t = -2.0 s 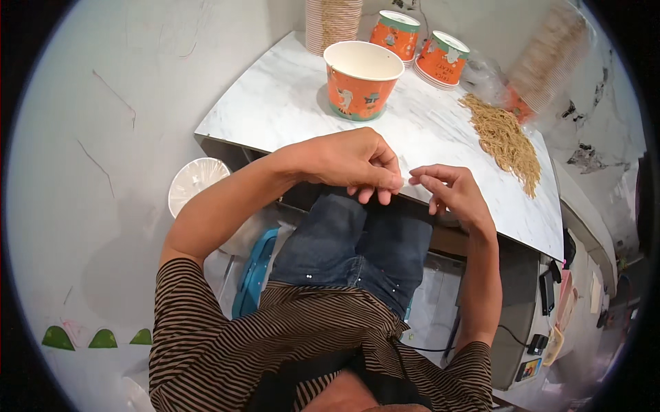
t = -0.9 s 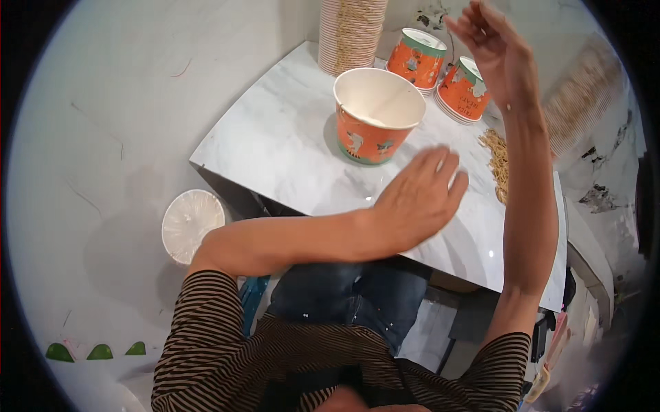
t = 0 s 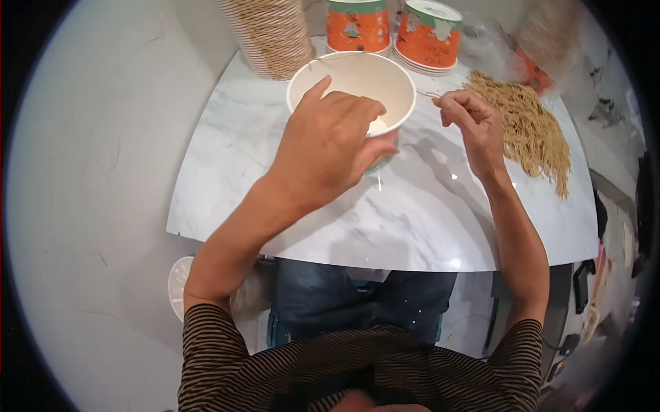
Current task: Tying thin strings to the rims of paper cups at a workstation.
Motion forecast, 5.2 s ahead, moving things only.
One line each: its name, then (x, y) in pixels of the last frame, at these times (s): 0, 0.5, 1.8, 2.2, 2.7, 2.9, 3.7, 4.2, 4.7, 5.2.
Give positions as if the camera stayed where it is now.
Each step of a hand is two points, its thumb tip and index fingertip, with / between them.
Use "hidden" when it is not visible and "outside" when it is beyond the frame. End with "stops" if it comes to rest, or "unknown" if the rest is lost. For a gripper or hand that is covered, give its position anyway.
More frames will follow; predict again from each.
orange paper cup: (354, 106) (357, 100) (364, 103) (364, 103) (365, 104) (368, 104) (357, 113) (356, 124) (378, 121) (371, 122)
thin tan string: (397, 75) (417, 80) (423, 78) (424, 79) (424, 80) (425, 80) (418, 93) (411, 112) (426, 123) (423, 127)
left hand: (373, 137)/(377, 117) (376, 131)/(380, 108) (390, 146)/(390, 120) (388, 146)/(390, 120) (391, 150)/(395, 121) (394, 152)/(398, 121) (390, 138)/(390, 131) (397, 96)/(399, 111) (430, 115)/(428, 111) (415, 146)/(413, 123)
right hand: (444, 104)/(436, 106) (422, 143)/(425, 139) (417, 150)/(417, 149) (414, 155)/(412, 149) (411, 154)/(409, 147) (412, 151)/(411, 145) (415, 148)/(413, 145) (402, 152)/(403, 145) (410, 146)/(404, 134) (428, 131)/(418, 130)

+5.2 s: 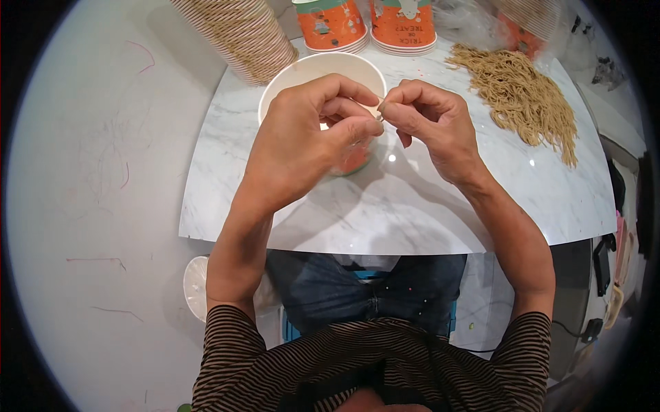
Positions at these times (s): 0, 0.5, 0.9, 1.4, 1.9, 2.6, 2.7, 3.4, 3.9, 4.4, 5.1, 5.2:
orange paper cup: (326, 111) (339, 109) (349, 103) (359, 105) (358, 105) (355, 106) (356, 104) (347, 106) (346, 107) (354, 104) stops
thin tan string: (381, 105) (392, 108) (398, 104) (408, 107) (404, 103) (400, 105) (399, 112) (395, 105) (393, 92) (392, 92) (404, 101) (402, 102)
left hand: (372, 126)/(370, 104) (368, 123)/(364, 126) (370, 117)/(372, 120) (383, 118)/(381, 125) (383, 117)/(379, 123) (381, 118)/(376, 123) (376, 106)/(375, 106) (389, 150)/(376, 75) (383, 133)/(391, 98) (362, 120)/(372, 110) (360, 142)/(369, 138) (358, 142)/(367, 138)
right hand: (386, 109)/(379, 109) (405, 96)/(402, 96) (419, 101)/(416, 91) (428, 108)/(416, 103) (414, 122)/(412, 109) (409, 117)/(413, 110) (408, 116)/(413, 111) (400, 117)/(405, 114) (398, 130)/(405, 127) (400, 120)/(390, 104) (389, 141)/(381, 128) (385, 143)/(381, 136)

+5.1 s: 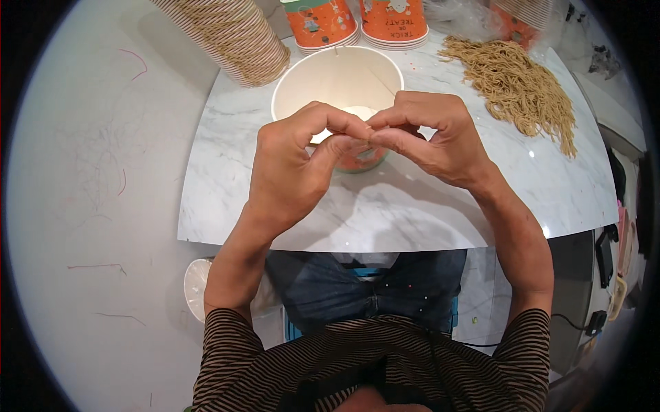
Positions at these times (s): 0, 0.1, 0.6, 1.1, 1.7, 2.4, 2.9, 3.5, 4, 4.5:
orange paper cup: (341, 105) (341, 105) (334, 108) (332, 110) (332, 110) (333, 112) (333, 111) (334, 109) (328, 109) (327, 107)
left hand: (350, 139)/(358, 134) (347, 139)/(356, 135) (343, 134)/(349, 130) (345, 130)/(332, 110) (345, 138)/(350, 127) (348, 133)/(349, 136) (356, 132)/(355, 133) (363, 140)/(359, 129) (346, 135)/(345, 129) (345, 135)/(343, 129)
right hand: (379, 136)/(370, 124) (375, 138)/(371, 132) (375, 135)/(379, 130) (374, 135)/(376, 130) (377, 137)/(375, 134) (382, 141)/(379, 136) (380, 139)/(376, 134) (385, 135)/(379, 134) (388, 139)/(385, 137) (389, 132)/(382, 132)

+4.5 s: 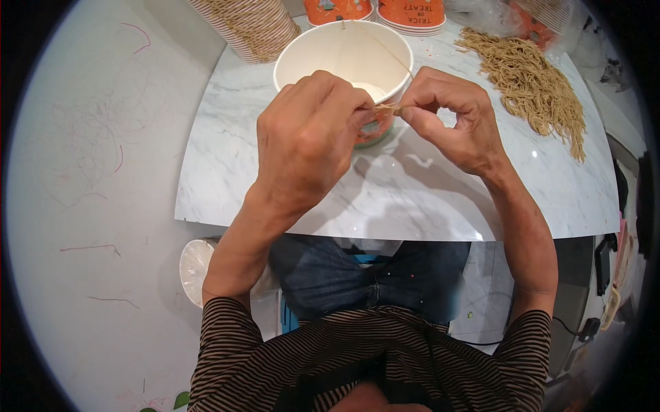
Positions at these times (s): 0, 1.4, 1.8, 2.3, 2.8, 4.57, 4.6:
orange paper cup: (346, 82) (363, 82) (367, 85) (357, 82) (354, 87) (368, 86) (369, 86)
thin tan string: (408, 72) (418, 73) (409, 90) (413, 81) (407, 85) (438, 79) (437, 80)
left hand: (363, 113)/(363, 107) (391, 108)/(388, 98) (363, 81)/(374, 78) (366, 121)/(374, 90) (382, 120)/(370, 90) (366, 129)/(373, 118) (363, 128)/(374, 118)
right hand: (410, 114)/(402, 113) (425, 90)/(414, 91) (417, 87)/(411, 80) (418, 78)/(412, 75) (409, 90)/(410, 79) (428, 130)/(424, 122) (432, 124)/(428, 118)

